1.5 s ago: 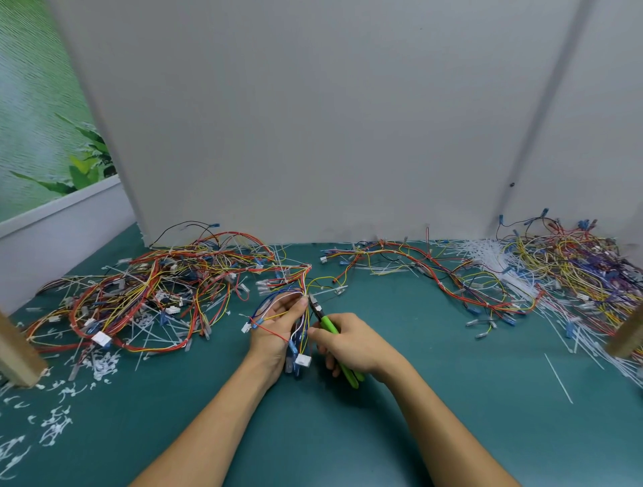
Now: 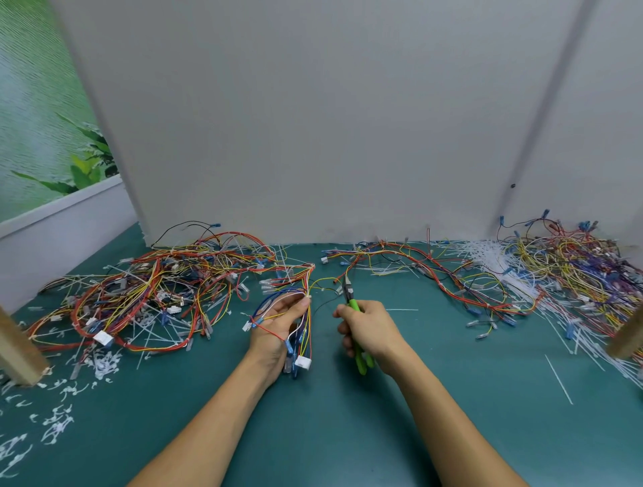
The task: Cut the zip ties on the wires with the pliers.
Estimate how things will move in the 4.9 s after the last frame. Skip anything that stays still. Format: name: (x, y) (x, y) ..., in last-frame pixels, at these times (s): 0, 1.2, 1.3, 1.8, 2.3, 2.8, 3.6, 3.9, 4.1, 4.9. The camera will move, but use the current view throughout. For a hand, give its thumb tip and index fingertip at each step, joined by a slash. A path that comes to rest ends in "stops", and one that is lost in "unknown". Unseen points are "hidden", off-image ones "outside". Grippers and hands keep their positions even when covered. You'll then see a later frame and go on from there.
green-handled cutting pliers: (355, 311) (382, 291) (381, 296) (365, 305) (361, 297) (355, 302) (349, 306) (349, 306) (351, 303) (356, 301)
multicolored wire harness: (297, 317) (326, 324) (326, 325) (328, 325) (334, 323) (326, 331) (319, 334) (318, 334) (320, 335) (323, 333)
left hand: (309, 303)/(307, 296) (342, 325)/(344, 316) (343, 326)/(345, 316) (335, 327)/(341, 324) (324, 320)/(331, 307) (318, 304)/(322, 304) (319, 304)/(320, 303) (318, 303)/(322, 297) (319, 306)/(324, 298) (315, 302)/(327, 294)
right hand: (340, 308)/(335, 317) (354, 293)/(356, 281) (353, 298)/(357, 289) (339, 305)/(339, 298) (337, 307)/(336, 291) (327, 307)/(331, 298) (323, 311)/(325, 302) (320, 314)/(325, 305) (325, 312)/(328, 303) (338, 302)/(336, 295)

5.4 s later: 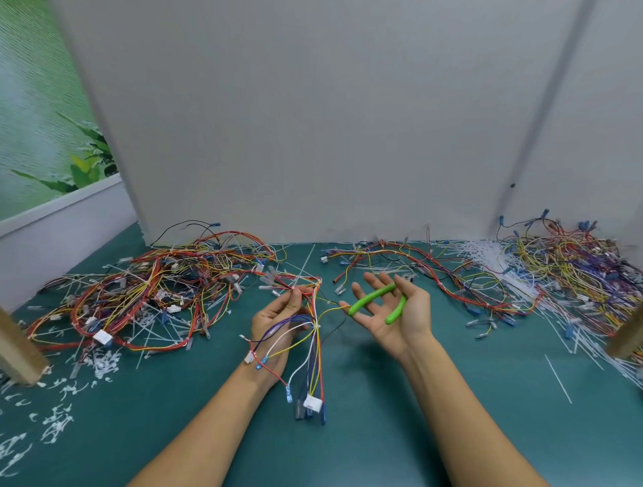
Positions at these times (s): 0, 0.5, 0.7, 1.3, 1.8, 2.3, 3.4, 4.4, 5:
green-handled cutting pliers: (387, 295) (389, 282) (338, 304) (333, 314) (332, 312) (329, 317) stops
left hand: (300, 291)/(309, 288) (289, 296)/(295, 295) (298, 294)/(306, 294) (298, 297)/(299, 285) (300, 298)/(305, 287) (298, 294)/(297, 290) stops
right hand: (385, 277)/(375, 276) (369, 280)/(376, 270) (335, 323)/(333, 293) (333, 336)/(326, 310) (332, 330)/(325, 311) (325, 330)/(318, 329) (317, 313)/(326, 335) (315, 318)/(324, 334) (318, 321)/(318, 326)

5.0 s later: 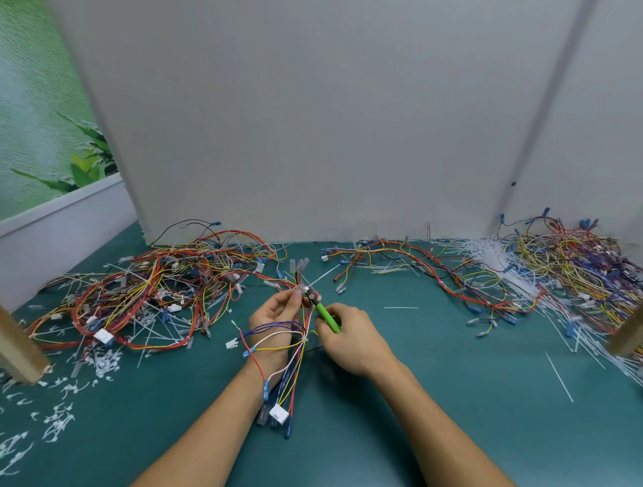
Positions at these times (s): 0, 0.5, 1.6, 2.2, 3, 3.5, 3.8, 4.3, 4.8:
right hand: (318, 319)/(318, 325) (320, 320)/(324, 331) (318, 316)/(323, 328) (311, 316)/(322, 327) (310, 314)/(319, 336) (304, 320)/(316, 335) stops

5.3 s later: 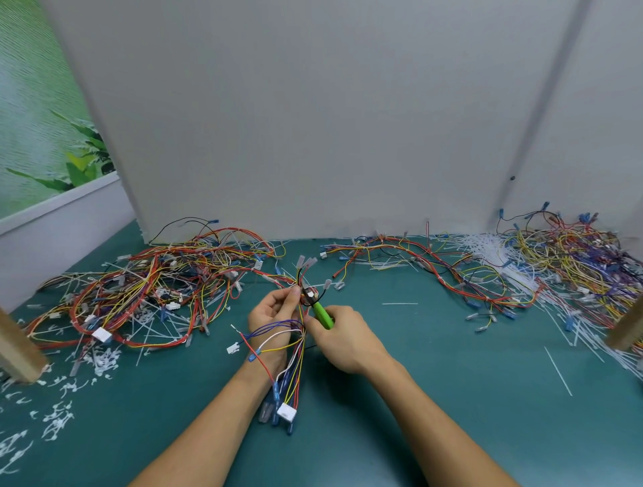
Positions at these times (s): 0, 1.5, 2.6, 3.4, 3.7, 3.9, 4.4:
green-handled cutting pliers: (321, 314) (320, 315) (321, 314) (358, 297) (354, 295) (348, 295) (348, 296)
multicolored wire harness: (296, 328) (295, 328) (296, 327) (292, 326) (297, 337) (303, 342) (313, 355)
left hand: (296, 290)/(297, 290) (294, 292)/(294, 291) (294, 291)/(294, 290) (285, 288)/(296, 293) (305, 294)/(296, 300) (315, 304)/(300, 306) (315, 314)/(311, 327)
right hand: (307, 315)/(325, 334) (301, 317)/(317, 330) (306, 309)/(320, 337) (341, 293)/(339, 302) (326, 297)/(334, 300) (318, 303)/(329, 298) (321, 314)/(333, 304)

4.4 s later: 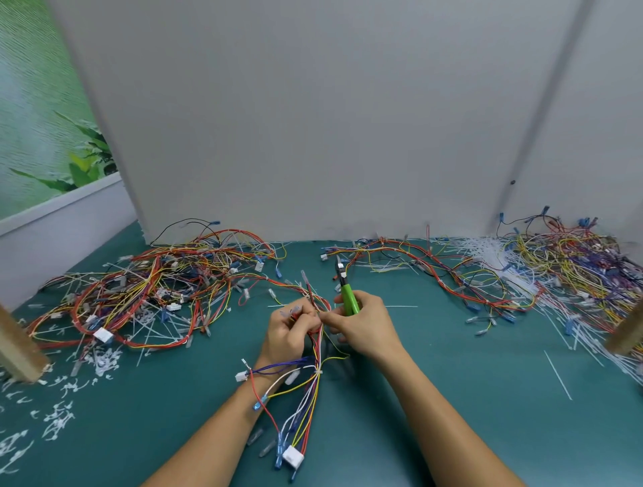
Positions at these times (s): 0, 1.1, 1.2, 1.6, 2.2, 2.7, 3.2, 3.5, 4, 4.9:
green-handled cutting pliers: (349, 298) (353, 285) (353, 285) (348, 285) (352, 287) (351, 289) (351, 295) (368, 292) (357, 293) (330, 314)
multicolored wire harness: (313, 356) (323, 348) (323, 348) (315, 348) (316, 349) (313, 353) (308, 359) (324, 351) (307, 331) (305, 330)
left hand: (316, 316)/(312, 329) (327, 303)/(336, 314) (327, 302)/(344, 308) (318, 304)/(328, 299) (318, 301)/(328, 305) (324, 306)/(339, 302) (325, 307)/(337, 311) (326, 312)/(333, 307) (297, 293)/(302, 287) (291, 295)/(293, 290)
right hand: (322, 316)/(333, 306) (332, 295)/(334, 286) (330, 296)/(333, 287) (324, 296)/(329, 288) (328, 298)/(333, 289) (330, 304)/(332, 293) (329, 311)/(332, 298) (345, 299)/(351, 290) (354, 307)/(350, 296) (332, 328)/(327, 315)

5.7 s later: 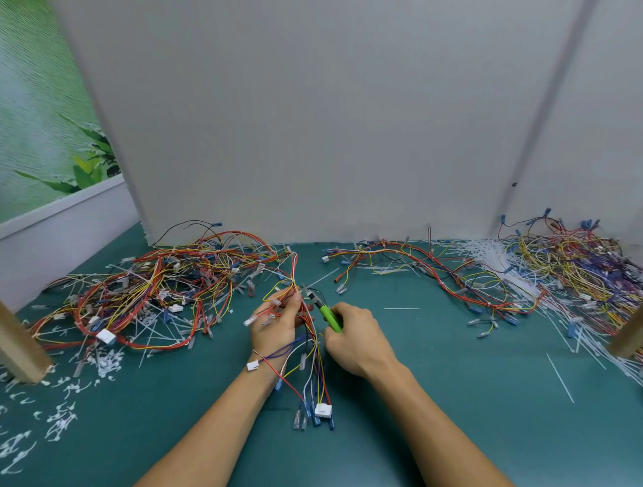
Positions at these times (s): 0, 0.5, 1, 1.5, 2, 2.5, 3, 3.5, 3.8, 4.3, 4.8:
right hand: (328, 329)/(329, 328) (323, 329)/(324, 330) (323, 324)/(324, 337) (314, 326)/(320, 338) (311, 313)/(322, 338) (311, 313)/(320, 338) (310, 315)/(318, 337) (313, 320)/(318, 339) (313, 326)/(317, 340) (311, 325)/(317, 340) (319, 322)/(323, 340)

